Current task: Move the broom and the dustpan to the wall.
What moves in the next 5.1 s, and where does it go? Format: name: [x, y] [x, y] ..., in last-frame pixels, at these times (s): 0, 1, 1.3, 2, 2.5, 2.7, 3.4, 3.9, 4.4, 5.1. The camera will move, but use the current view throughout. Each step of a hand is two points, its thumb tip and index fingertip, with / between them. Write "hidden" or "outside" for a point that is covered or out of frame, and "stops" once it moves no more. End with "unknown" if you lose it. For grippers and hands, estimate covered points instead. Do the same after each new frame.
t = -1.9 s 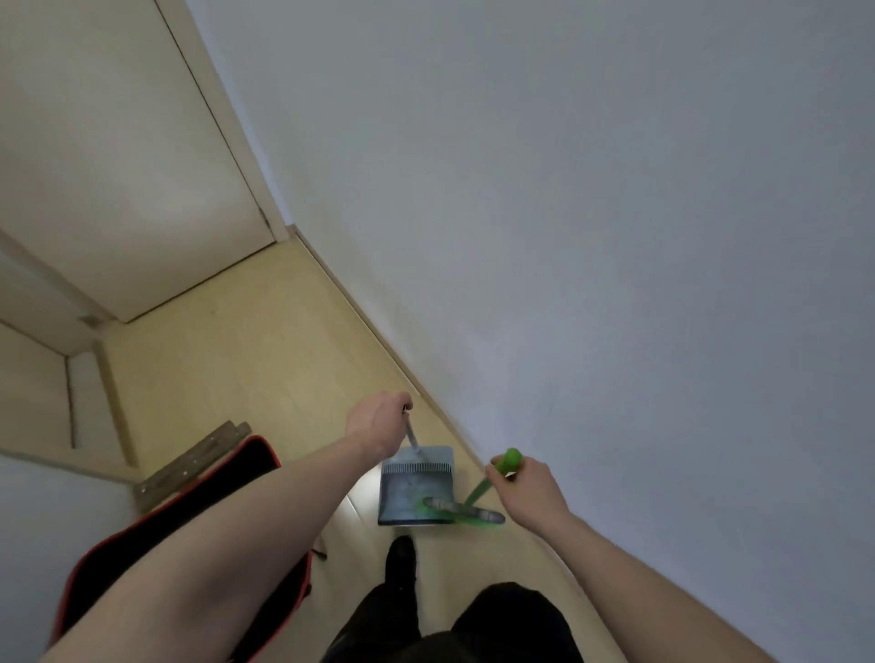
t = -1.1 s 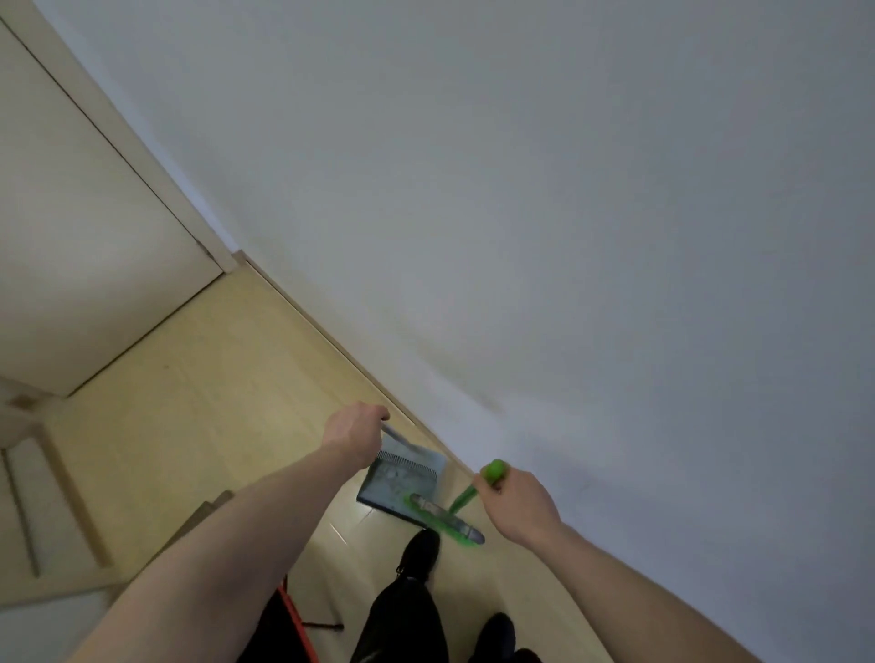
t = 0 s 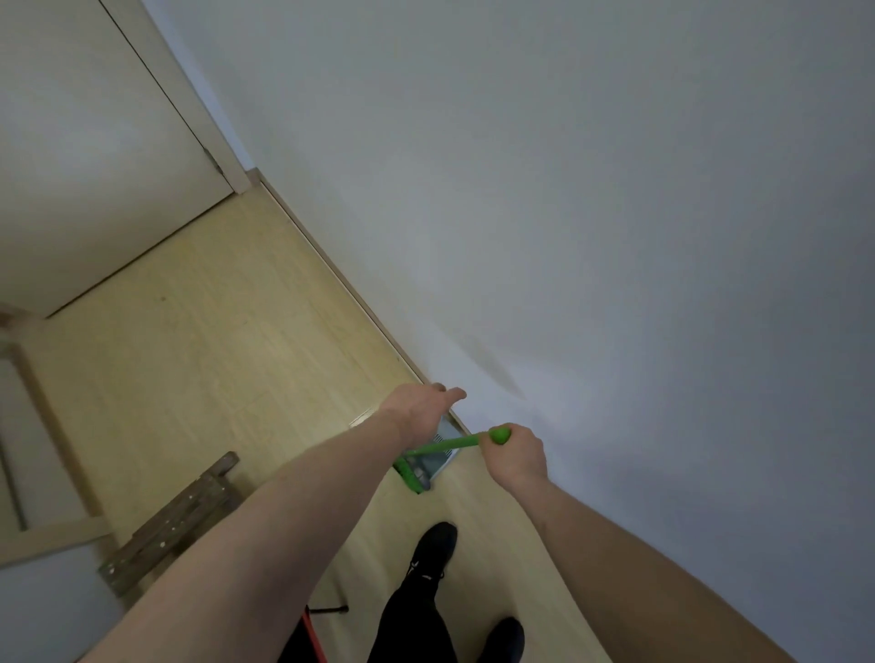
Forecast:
green plastic broom: [424, 450] [478, 439] [478, 439] hidden hidden hidden hidden hidden hidden hidden
blue-gray plastic dustpan: [439, 457] [464, 501] [464, 501] hidden hidden hidden hidden hidden hidden hidden
left hand: [415, 422]/[459, 387] [446, 466]/[474, 442] [543, 553]/[571, 542] outside outside unknown
right hand: [484, 435]/[484, 439] [559, 545]/[572, 510] outside/[665, 638] outside unknown

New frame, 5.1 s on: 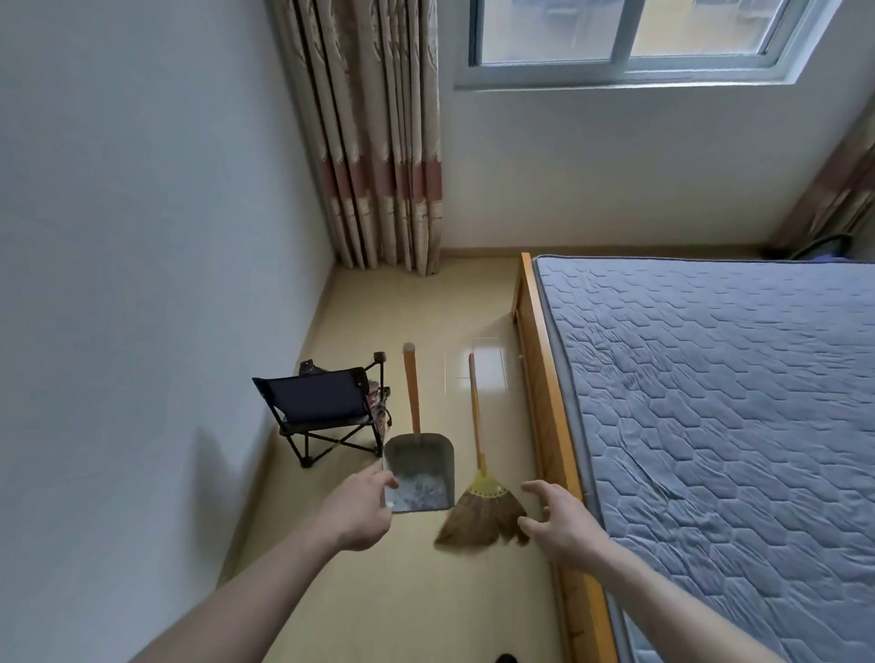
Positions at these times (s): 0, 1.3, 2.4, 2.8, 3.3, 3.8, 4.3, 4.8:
straw broom with red-tipped handle: [481, 468] [481, 468] [483, 430] [492, 407] [505, 360] [495, 345] [499, 326] [489, 321]
metal dustpan with wooden handle: [418, 469] [418, 469] [418, 469] [418, 469] [418, 469] [418, 469] [437, 367] [440, 362]
left hand: [383, 503]/[400, 479] [481, 410]/[483, 410] [493, 438]/[487, 439] [492, 415]/[489, 415] [496, 399]/[490, 396] [411, 347]/[395, 338] [420, 345]/[406, 336] [420, 367]/[420, 370]
right hand: [518, 517]/[522, 481] [523, 396]/[523, 389] [497, 396]/[507, 386] [489, 326]/[498, 325] [524, 281]/[530, 289] [492, 302]/[495, 319] [491, 298]/[497, 311] [465, 305]/[476, 311]

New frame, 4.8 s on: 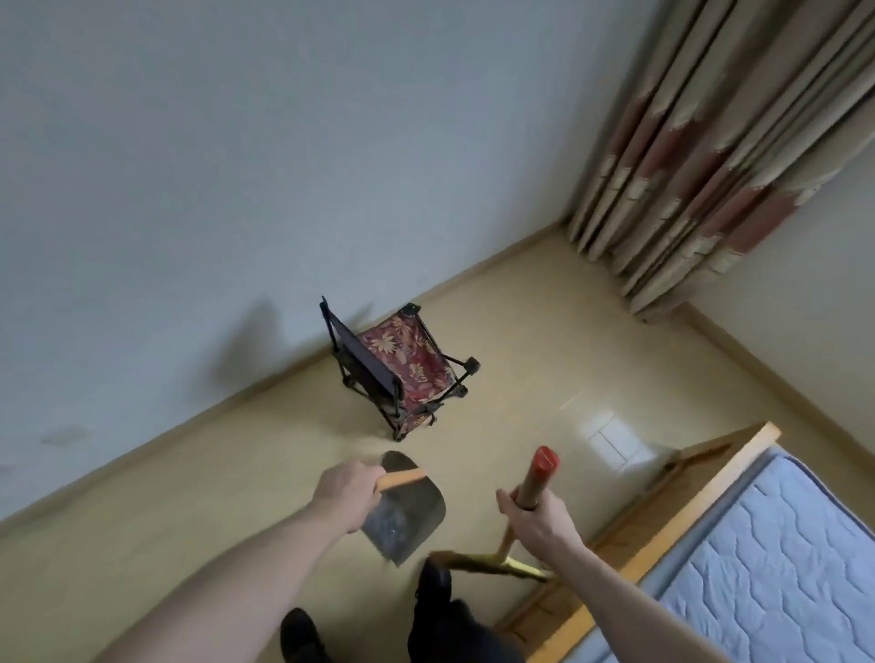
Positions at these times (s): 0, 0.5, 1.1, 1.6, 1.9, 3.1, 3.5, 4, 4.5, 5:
straw broom with red-tipped handle: [506, 545] [303, 559] outside outside outside hidden hidden hidden hidden hidden
metal dustpan with wooden handle: [403, 509] outside outside outside outside outside hidden hidden hidden hidden
left hand: [375, 489]/[375, 490] [136, 574]/[130, 577] outside outside outside unknown
right hand: [498, 492]/[507, 510] [296, 516]/[316, 527] outside outside outside outside unknown

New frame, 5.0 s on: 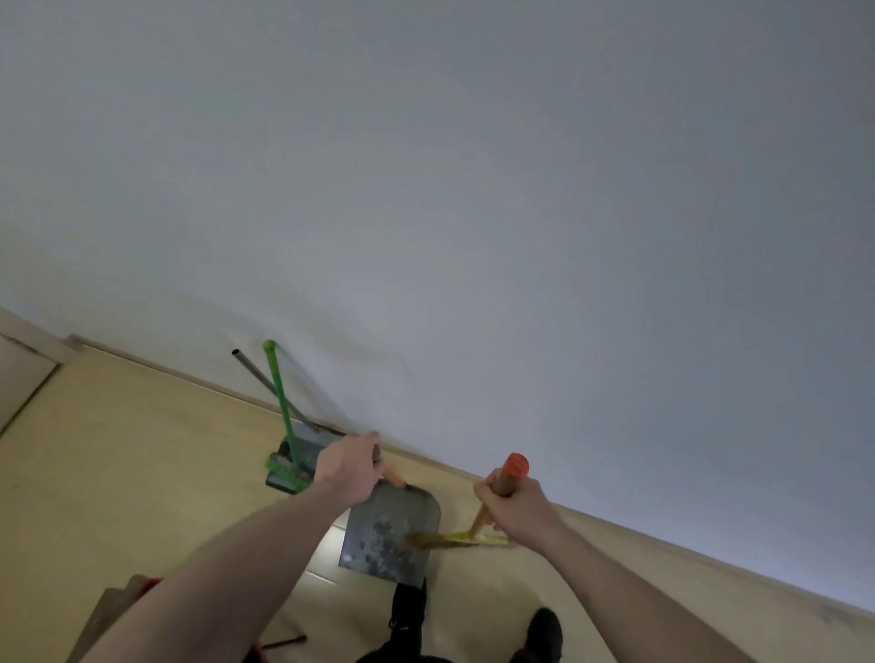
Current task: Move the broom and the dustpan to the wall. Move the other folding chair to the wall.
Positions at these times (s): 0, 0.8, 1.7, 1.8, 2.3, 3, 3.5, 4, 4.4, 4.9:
straw broom with red-tipped handle: [479, 524] [415, 466] [386, 456] [379, 455] [365, 445] [380, 418] [380, 418] [380, 418] hidden hidden
metal dustpan with wooden handle: [390, 529] [381, 472] [359, 458] [356, 460] [351, 455] [348, 457] [370, 527] hidden hidden hidden
left hand: [383, 452]/[378, 449] [380, 421]/[376, 418] [346, 429]/[340, 423] [340, 432]/[335, 427] [333, 438]/[335, 419] [333, 433]/[327, 411] [429, 467]/[444, 442] [769, 612]/[785, 583] outside outside
right hand: [478, 486]/[488, 506] [424, 444]/[440, 462] [386, 420]/[384, 431] [374, 415]/[371, 427] [375, 412]/[377, 411] [399, 416]/[411, 392] [528, 504]/[540, 473] outside outside outside

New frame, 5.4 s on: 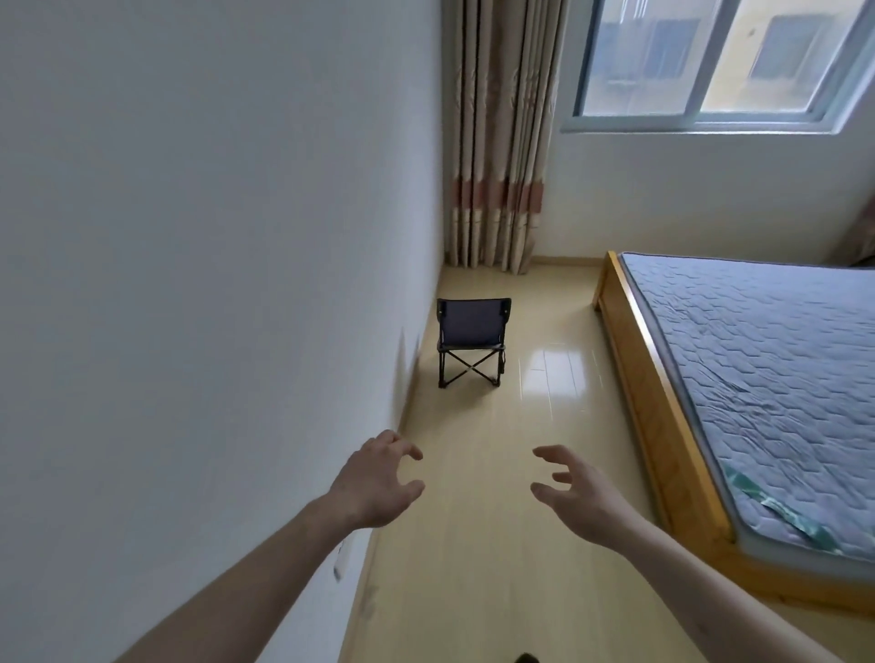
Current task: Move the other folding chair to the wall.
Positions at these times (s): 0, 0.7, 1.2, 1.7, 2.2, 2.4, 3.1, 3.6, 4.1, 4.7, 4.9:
small floral folding chair: [472, 336] [472, 336] [472, 336] [472, 336] [472, 336] [472, 336] [471, 334] [474, 335] [481, 316] [492, 326] [492, 336]
left hand: [424, 479]/[422, 453] [461, 327]/[456, 318] [461, 280]/[456, 277] [469, 263]/[464, 264] [464, 261]/[455, 264] [458, 263]/[449, 267] [448, 292]/[438, 302] [449, 292]/[444, 300] [467, 268]/[466, 275] [503, 272]/[503, 277] [508, 282]/[512, 285]
right hand: [531, 484]/[531, 451] [532, 318]/[529, 305] [527, 274]/[528, 266] [533, 257]/[535, 254] [525, 258]/[526, 261] [512, 262]/[513, 265] [498, 287]/[504, 292] [505, 289]/[502, 291] [526, 265]/[525, 266] [540, 261]/[541, 265] [539, 268]/[540, 271]

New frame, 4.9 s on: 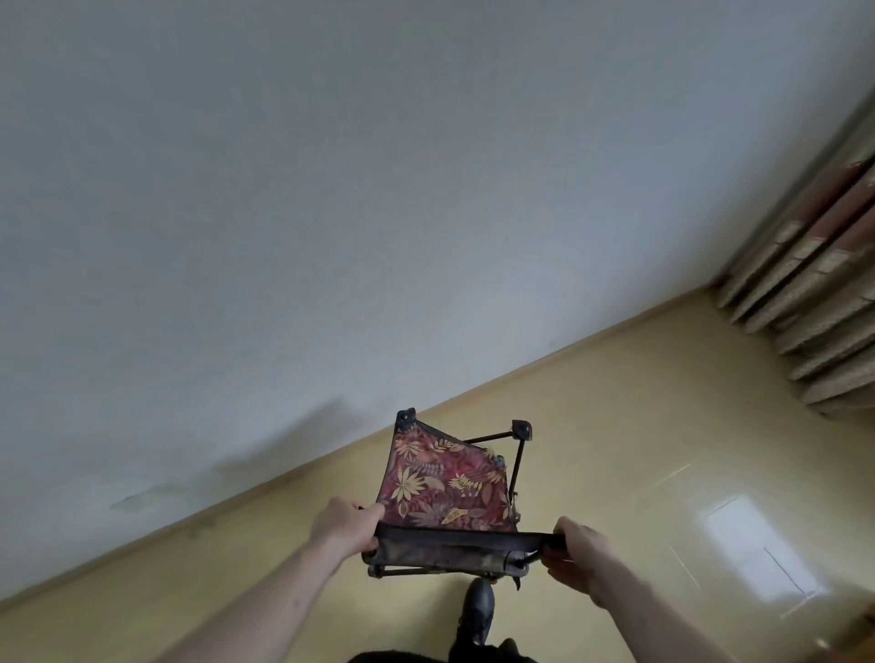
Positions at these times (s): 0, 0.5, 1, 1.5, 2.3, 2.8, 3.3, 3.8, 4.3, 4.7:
small floral folding chair: [448, 496] [337, 548] [198, 598] [70, 654] outside outside outside outside outside outside
left hand: [384, 513]/[373, 529] [172, 662]/outside outside outside outside outside outside outside outside outside
right hand: [561, 536]/[551, 542] [387, 579]/[384, 586] [177, 608]/[173, 615] outside outside outside outside outside outside outside

